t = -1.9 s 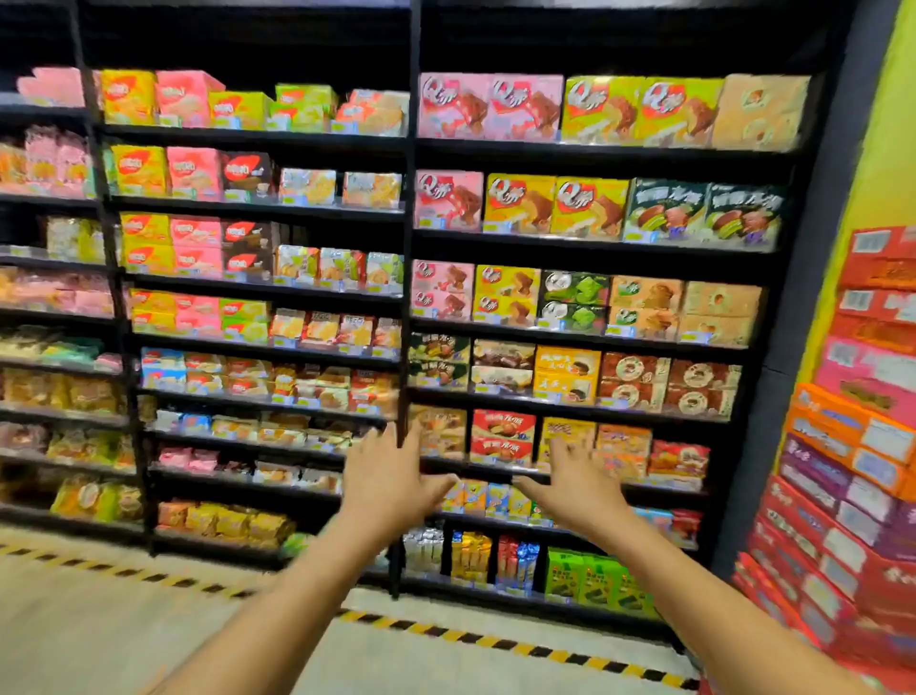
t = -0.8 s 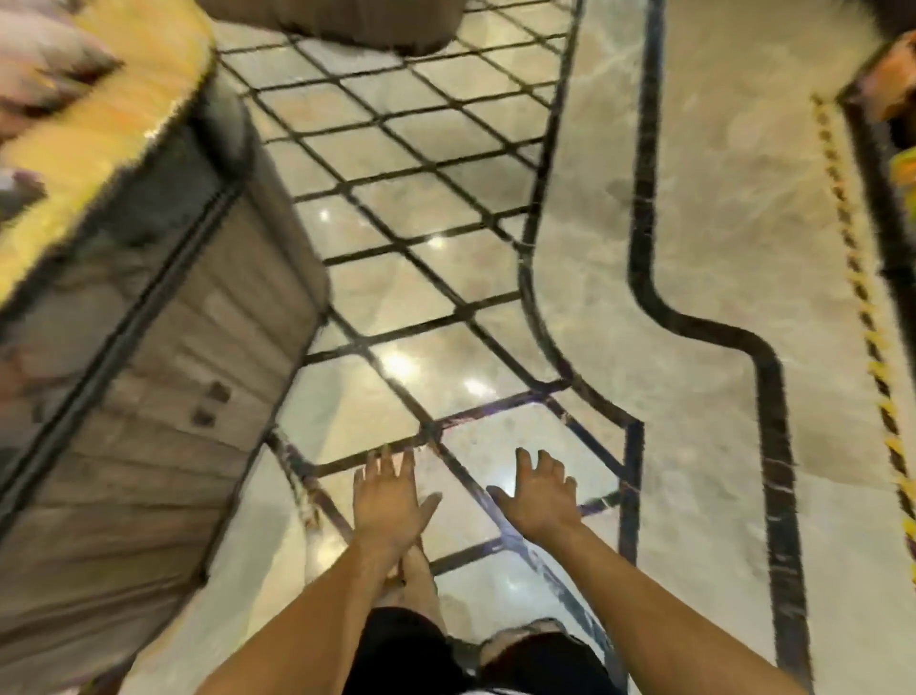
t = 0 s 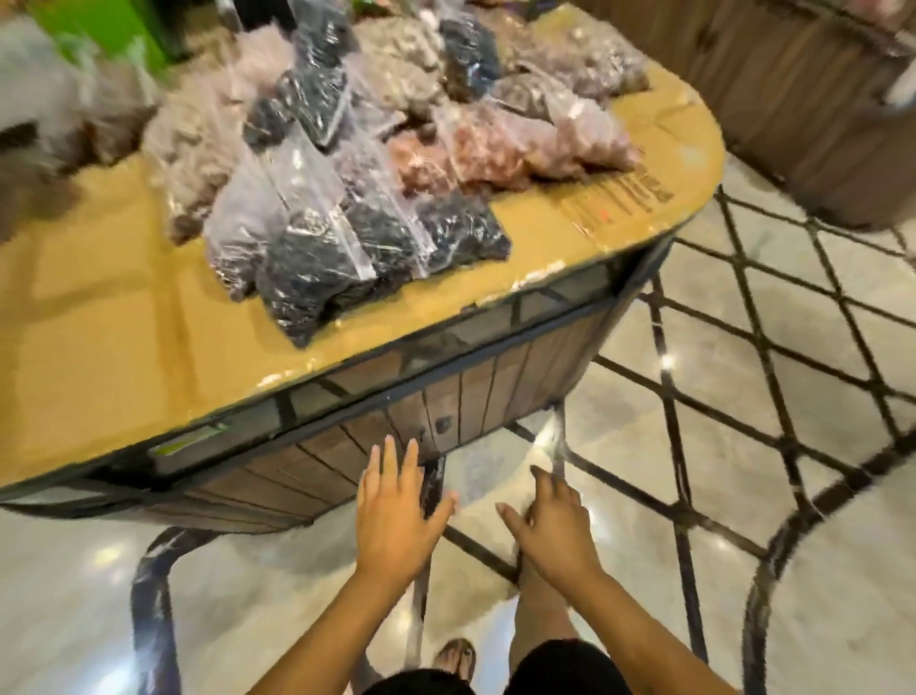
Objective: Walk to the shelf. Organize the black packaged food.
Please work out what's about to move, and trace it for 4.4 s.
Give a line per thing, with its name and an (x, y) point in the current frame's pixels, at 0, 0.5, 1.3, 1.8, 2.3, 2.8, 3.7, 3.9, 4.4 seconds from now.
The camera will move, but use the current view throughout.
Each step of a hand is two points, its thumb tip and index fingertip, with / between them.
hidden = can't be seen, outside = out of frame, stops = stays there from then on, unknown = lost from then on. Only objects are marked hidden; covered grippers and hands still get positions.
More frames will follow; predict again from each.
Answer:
zip bag of black dried fruit: (298, 103) (298, 103) (298, 103) (320, 109) (277, 43) (237, 226) (246, 307) (244, 293) (231, 305)
zip bag of black dried fruit: (323, 29) (323, 29) (323, 29) (316, 26) outside (381, 123) (385, 148) (395, 141) (496, 226)
left hand: (454, 489)/(407, 433) (454, 190)/(379, 158) (318, 78)/(267, 69) (308, 76)/(277, 89) (269, 13)/(208, 18) (219, 185)/(180, 217) (223, 261)/(190, 290) (236, 228)/(176, 249) (479, 166)/(402, 106)
right hand: (500, 499)/(533, 464) (512, 229)/(525, 199) (330, 10)/(364, 3) (306, 20)/(344, 37) outside (400, 96)/(401, 96) (368, 171)/(406, 150) (394, 175)/(407, 146) (530, 231)/(509, 179)

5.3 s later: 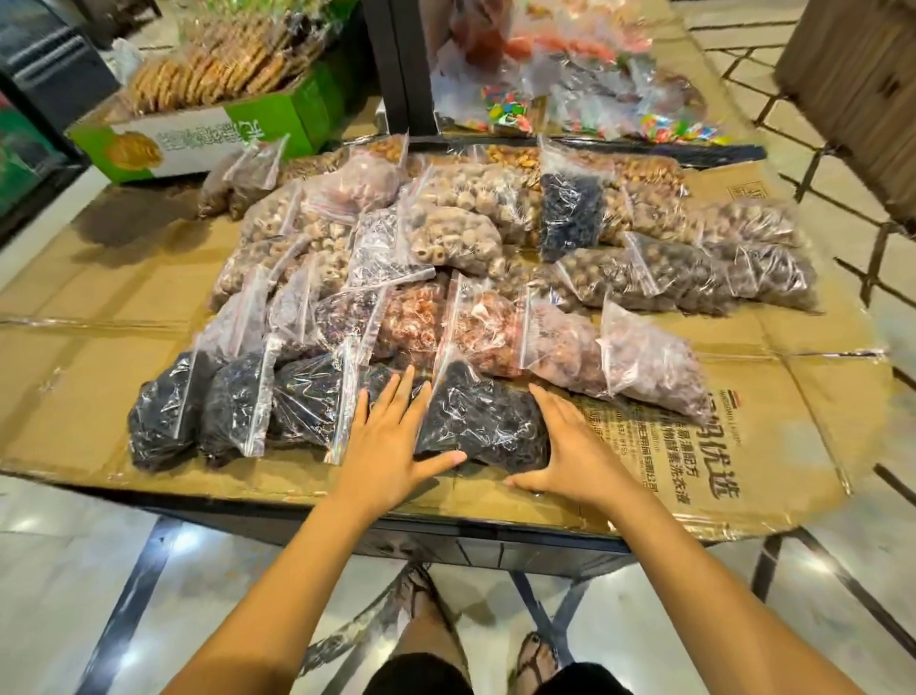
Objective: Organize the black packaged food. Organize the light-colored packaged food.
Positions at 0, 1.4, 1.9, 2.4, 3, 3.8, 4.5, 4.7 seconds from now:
zip bag of round beige snacks: (455, 239) (450, 240) (401, 238) (352, 303) (198, 301) outside (95, 230) (162, 206)
zip bag of round beige snacks: (472, 191) (455, 186) (506, 193) (530, 297) (363, 392) outside (103, 334) (124, 316)
left hand: (464, 451)/(430, 374) (407, 218)/(411, 213) (353, 193)/(364, 218) (280, 218)/(294, 270) (153, 202)/(147, 241) outside (76, 182)/(54, 194) (137, 175)/(143, 178)
right hand: (500, 484)/(531, 381) (451, 157)/(498, 199) (510, 175)/(560, 217) (536, 280)/(623, 316) (312, 393)/(458, 441) outside (51, 328)/(128, 353) (66, 301)/(157, 335)

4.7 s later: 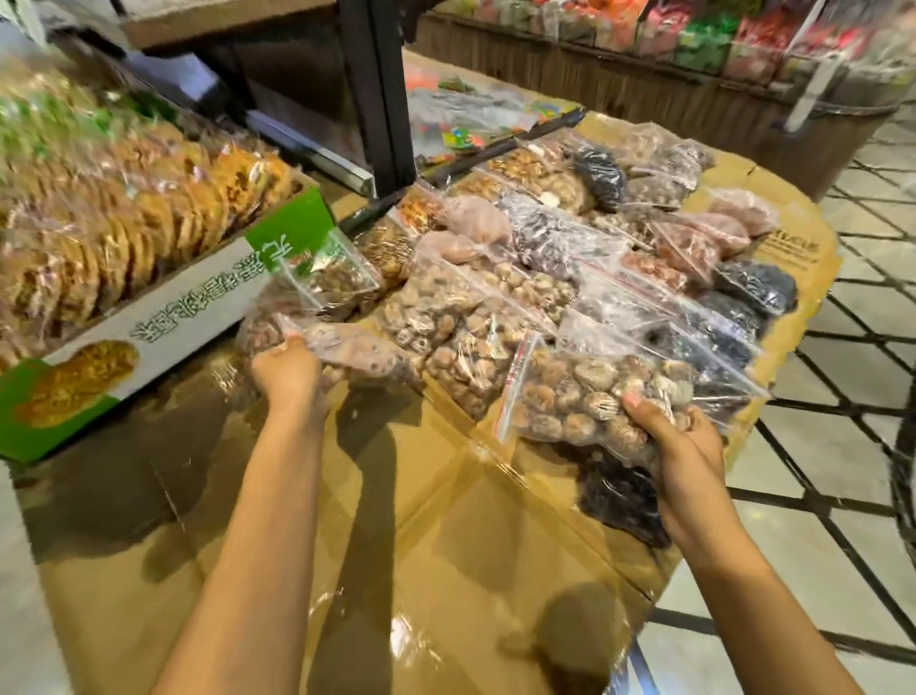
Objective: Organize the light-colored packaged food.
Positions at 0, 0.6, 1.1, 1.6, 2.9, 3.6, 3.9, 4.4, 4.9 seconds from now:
zip bag of black dried fruit: (625, 494) (625, 494) (625, 494) (625, 494) (625, 494) (625, 494) (625, 494) (647, 472) (666, 436)
zip bag of round beige snacks: (351, 353) (387, 339) (388, 345) (413, 306) (382, 328) stops
zip bag of round beige snacks: (594, 401) (596, 387) (595, 394) (589, 399) (446, 384) (456, 374) (468, 373) (449, 385) (449, 385)
left hand: (298, 338)/(306, 337) (434, 320)/(400, 295) (418, 361)/(388, 304) (438, 310)/(389, 263) (469, 391)/(424, 343) (470, 419)/(419, 342) (478, 424)/(437, 334) (524, 453)/(449, 378) (729, 467)/(638, 396)
right hand: (624, 394)/(642, 382) (614, 378)/(649, 372) (617, 384)/(652, 374) (610, 388)/(653, 375) (522, 469)/(550, 449) (580, 403)/(642, 348) (594, 408)/(651, 360) (698, 424)/(703, 425) (718, 424)/(732, 430)

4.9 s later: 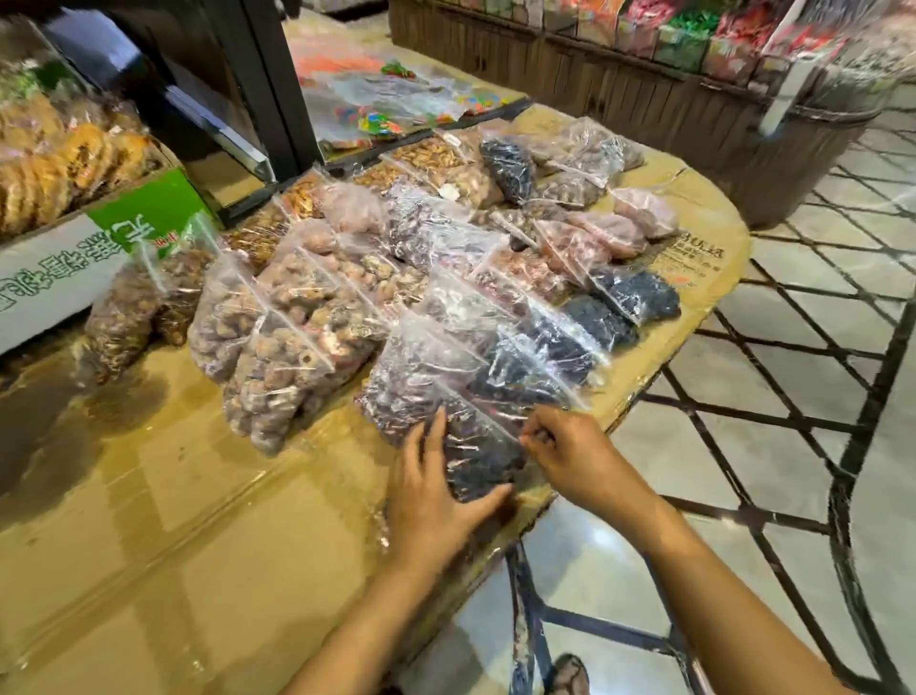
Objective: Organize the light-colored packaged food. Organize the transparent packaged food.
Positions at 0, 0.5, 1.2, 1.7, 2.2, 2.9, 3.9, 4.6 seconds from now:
zip bag of black dried fruit: (472, 444) (456, 442) (439, 482) stops
clear bag of frosted purple fruit: (451, 244) (451, 244) (451, 244) (459, 258) (462, 237) (402, 259) (382, 370) (331, 374)
clear bag of frosted purple fruit: (411, 208) (411, 208) (411, 208) (411, 208) (423, 199) (556, 188) (548, 338) (424, 373)
left hand: (512, 481)/(440, 400) (511, 470)/(433, 391) (474, 213)/(426, 174) (471, 221)/(408, 216) (462, 196)/(402, 183) (331, 221)/(326, 286) (378, 388)/(322, 382) (328, 391)/(322, 361)
right hand: (519, 435)/(525, 443) (544, 388)/(551, 375) (543, 215)/(546, 203) (464, 200)/(476, 208) (462, 193)/(463, 191) (589, 120)/(600, 114) (588, 220)/(586, 219) (468, 280)/(467, 275)

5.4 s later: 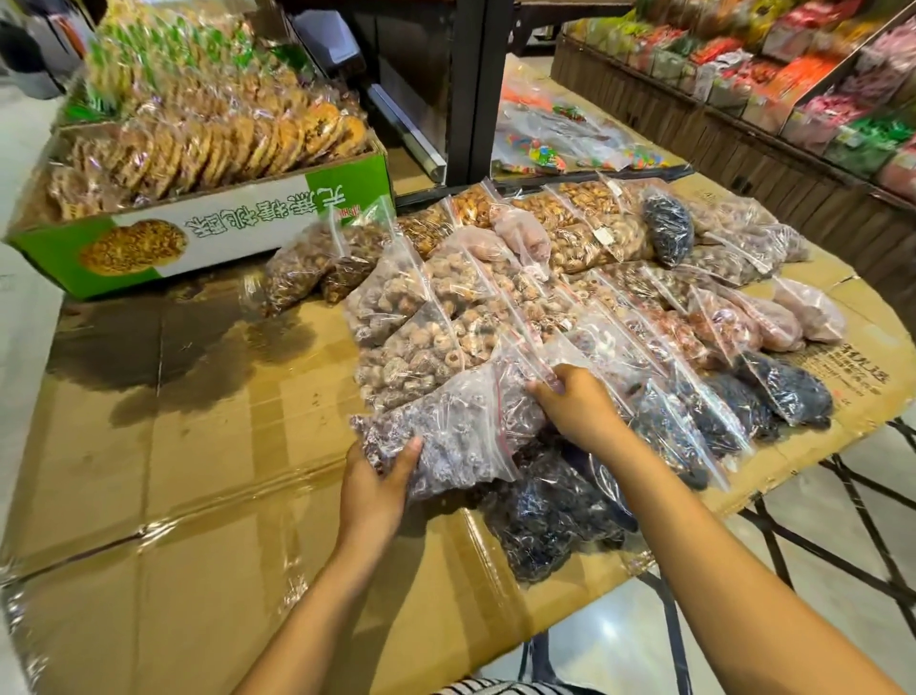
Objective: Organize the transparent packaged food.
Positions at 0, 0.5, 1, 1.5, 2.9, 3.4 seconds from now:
clear bag of frosted purple fruit: (441, 437) (440, 429) (453, 415) (447, 425) (420, 440) (420, 440)
left hand: (418, 431)/(383, 429) (458, 493)/(410, 380) (480, 461)/(421, 373) (473, 473)/(421, 378) (605, 298)/(545, 280) (518, 247)/(507, 274)
right hand: (529, 383)/(550, 396) (526, 381)/(544, 384) (524, 390)/(543, 415) (528, 405)/(548, 432) (717, 294)/(709, 269) (545, 234)/(530, 206)

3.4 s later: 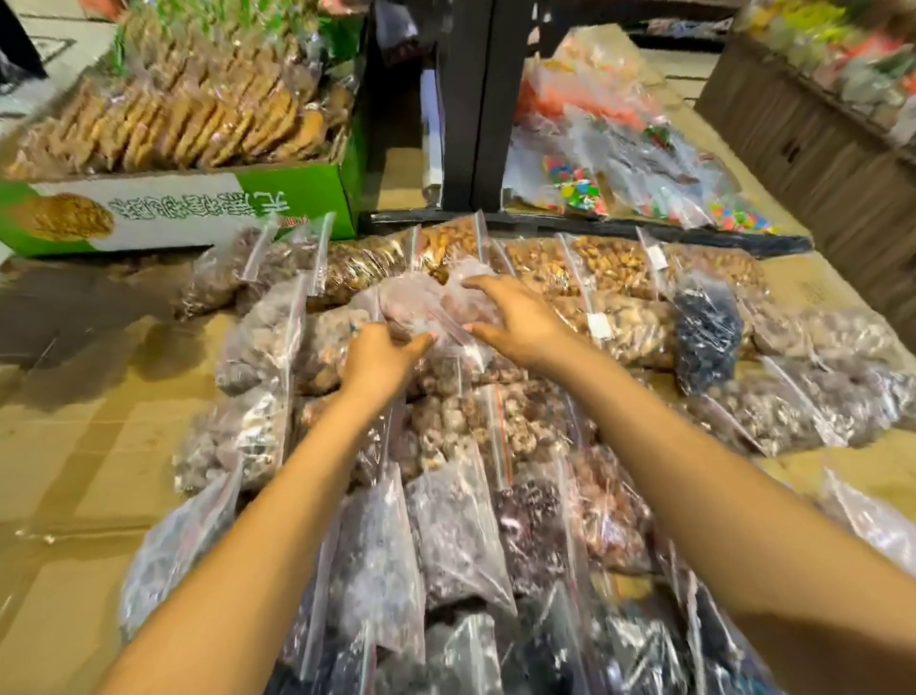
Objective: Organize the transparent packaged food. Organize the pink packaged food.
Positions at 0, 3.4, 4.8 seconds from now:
zip bag of pink snacks: (472, 294) outside (895, 517)
zip bag of pink snacks: (418, 308) outside (896, 529)
left hand: (432, 329)/(415, 356) outside outside
right hand: (468, 322)/(464, 278) outside outside

